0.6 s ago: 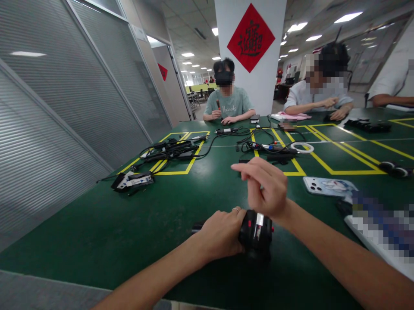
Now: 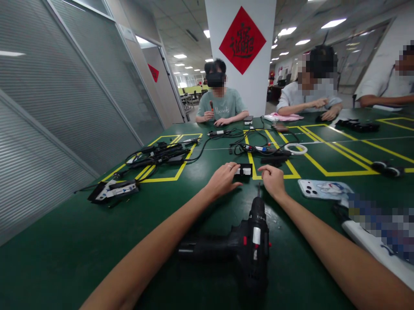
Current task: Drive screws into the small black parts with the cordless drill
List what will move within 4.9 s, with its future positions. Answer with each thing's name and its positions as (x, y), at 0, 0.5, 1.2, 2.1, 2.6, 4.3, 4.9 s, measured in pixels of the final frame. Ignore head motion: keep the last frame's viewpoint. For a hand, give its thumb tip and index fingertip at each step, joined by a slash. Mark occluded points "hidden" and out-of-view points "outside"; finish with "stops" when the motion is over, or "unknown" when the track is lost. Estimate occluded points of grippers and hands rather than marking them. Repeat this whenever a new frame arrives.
black plastic holder: (242, 172) (244, 171) (241, 171) (158, 214) (79, 254) hidden (102, 245)
white plastic part: (245, 171) (247, 171) (241, 168) (250, 165) (243, 163) hidden hidden
left hand: (244, 184)/(243, 167) (244, 178)/(244, 168) (239, 172)/(240, 168) unknown
right hand: (269, 172)/(260, 171) (261, 165)/(256, 163) (247, 173)/(245, 168) (254, 163)/(252, 164) (246, 163)/(245, 163) (265, 162)/(260, 169) (250, 171)/(244, 164)

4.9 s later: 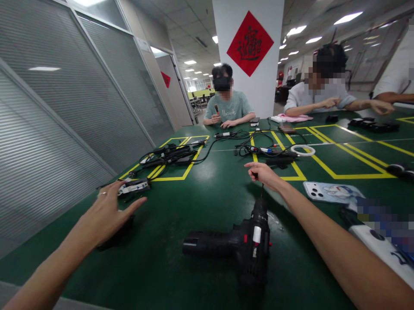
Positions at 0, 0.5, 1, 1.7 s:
left hand: (147, 200)/(131, 183) (250, 184)/(252, 179) (198, 188)/(196, 183) (111, 221)/(108, 221)
right hand: (251, 172)/(246, 165) (245, 180)/(238, 169) (271, 164)/(264, 163) (269, 169)/(263, 169)

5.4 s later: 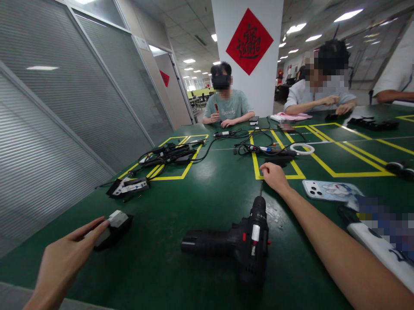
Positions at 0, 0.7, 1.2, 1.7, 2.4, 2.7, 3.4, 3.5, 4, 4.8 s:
black cordless drill: (241, 241) (241, 241) (241, 241) (241, 241) (241, 241) (241, 241) (239, 241) (234, 239) (197, 204) (200, 217)
black plastic holder: (113, 234) (133, 224) (147, 216) (240, 171) (245, 171) (243, 173) (243, 173) (243, 173) (242, 173) (243, 170)
white plastic part: hidden hidden (153, 213) (241, 173) stops
right hand: (266, 169)/(260, 169) (266, 169)/(260, 170) (267, 166)/(260, 166) (241, 174)/(240, 166) (247, 174)/(244, 166) (247, 174)/(245, 165) (262, 161)/(258, 161) (262, 160)/(257, 161) (244, 173)/(243, 165) (245, 173)/(244, 163)

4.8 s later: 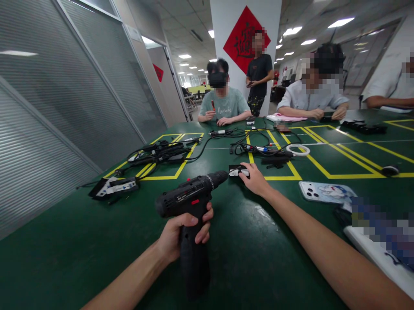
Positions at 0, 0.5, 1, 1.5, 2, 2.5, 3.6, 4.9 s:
black cordless drill: (193, 222) (196, 221) (199, 221) (200, 220) stops
left hand: (197, 222)/(210, 210) (200, 220)/(212, 208) (203, 219)/(214, 208) (207, 218)/(216, 208) stops

